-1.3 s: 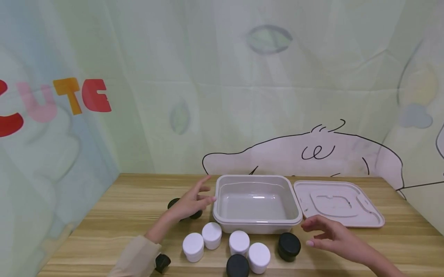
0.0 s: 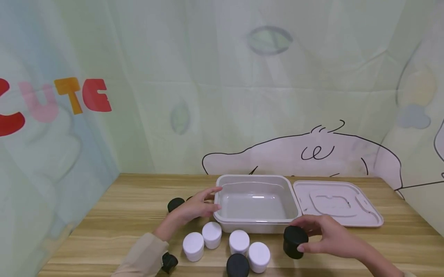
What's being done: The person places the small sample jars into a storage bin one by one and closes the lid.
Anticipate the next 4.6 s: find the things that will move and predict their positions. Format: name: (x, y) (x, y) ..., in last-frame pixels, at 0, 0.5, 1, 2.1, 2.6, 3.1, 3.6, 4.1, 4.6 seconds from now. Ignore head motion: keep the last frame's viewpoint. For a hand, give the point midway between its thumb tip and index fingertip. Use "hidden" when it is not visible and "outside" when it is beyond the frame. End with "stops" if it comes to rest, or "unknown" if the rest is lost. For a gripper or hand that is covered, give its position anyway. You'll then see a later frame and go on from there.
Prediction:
small black jar: (296, 241) (289, 205) (282, 204) (279, 213) stops
small white jar: (259, 257) (259, 257) (259, 257) (259, 257) (259, 257) (259, 257) (259, 257) (259, 257) (268, 242)
right hand: (285, 234) (279, 200) (271, 199) (271, 206) (275, 208) (264, 237) (248, 250) (246, 252) (257, 236)

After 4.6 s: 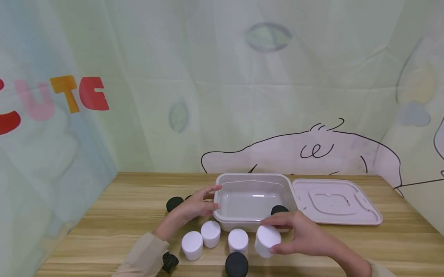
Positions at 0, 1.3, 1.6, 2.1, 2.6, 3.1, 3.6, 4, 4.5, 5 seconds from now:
small white jar: (267, 241) (263, 207) (262, 210) stops
small black jar: (237, 265) (237, 265) (237, 265) (237, 265) (237, 265) (237, 265) (237, 265) (237, 265) (237, 267) (248, 240)
right hand: (256, 235) (251, 204) (251, 208) (252, 208) (255, 203) (246, 228) (234, 253) (227, 260) (223, 264) (239, 234)

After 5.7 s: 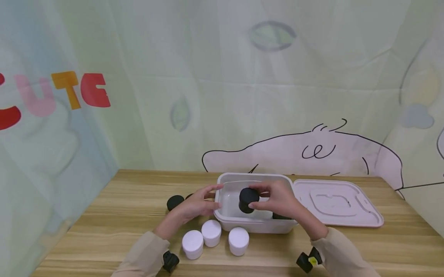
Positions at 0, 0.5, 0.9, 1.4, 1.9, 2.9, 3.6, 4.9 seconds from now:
small black jar: (248, 200) (244, 208) stops
small white jar: (239, 241) (239, 241) (239, 241) (239, 241) (239, 241) (239, 241) (236, 242) (235, 195)
right hand: (241, 196) (236, 205) (236, 208) (238, 205) (246, 205) (239, 240) (227, 239) (227, 194)

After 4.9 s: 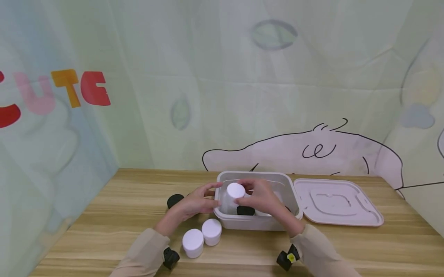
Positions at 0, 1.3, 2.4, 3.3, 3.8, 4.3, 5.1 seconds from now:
small white jar: (235, 194) (230, 206) stops
small white jar: (193, 243) (193, 243) (193, 243) (190, 228) (219, 202) (262, 191) (277, 189)
left hand: (214, 192) (213, 191) (187, 233) (185, 224) (212, 197) (255, 187) (269, 188)
right hand: (227, 193) (231, 196) (279, 185) stops

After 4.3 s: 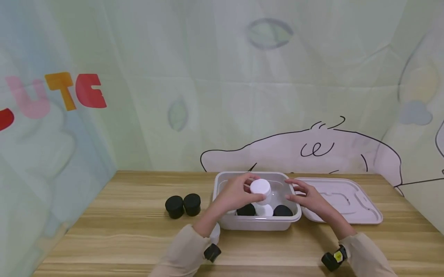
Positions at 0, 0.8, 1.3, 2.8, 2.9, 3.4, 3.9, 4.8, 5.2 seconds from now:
small white jar: (261, 191) (276, 189) (278, 196) stops
small white jar: (216, 233) (216, 233) (216, 233) (216, 233) (216, 233) (216, 233) (211, 234) (216, 215) (237, 199)
left hand: (253, 188) (268, 188) (269, 197) (206, 189) (202, 195) (201, 222) (207, 231) (212, 212) (232, 196)

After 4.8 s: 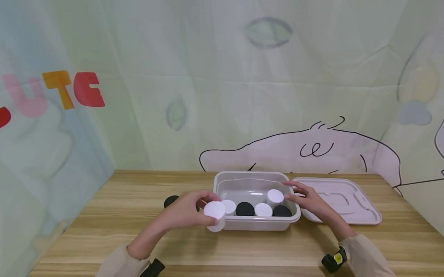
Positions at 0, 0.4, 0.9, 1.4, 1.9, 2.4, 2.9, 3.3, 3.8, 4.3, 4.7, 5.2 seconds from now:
small white jar: (215, 215) (236, 199) (255, 189) (258, 190) (259, 194) stops
small black jar: (170, 201) (170, 201) (170, 201) (170, 201) (170, 201) (170, 201) (170, 201) (170, 201) (170, 201) (173, 205) (173, 199) (193, 183)
left hand: (211, 213) (232, 196) (250, 184) (252, 188) (252, 195) (249, 190) (221, 175) (190, 180) (169, 194) (170, 200) (170, 193) (192, 178)

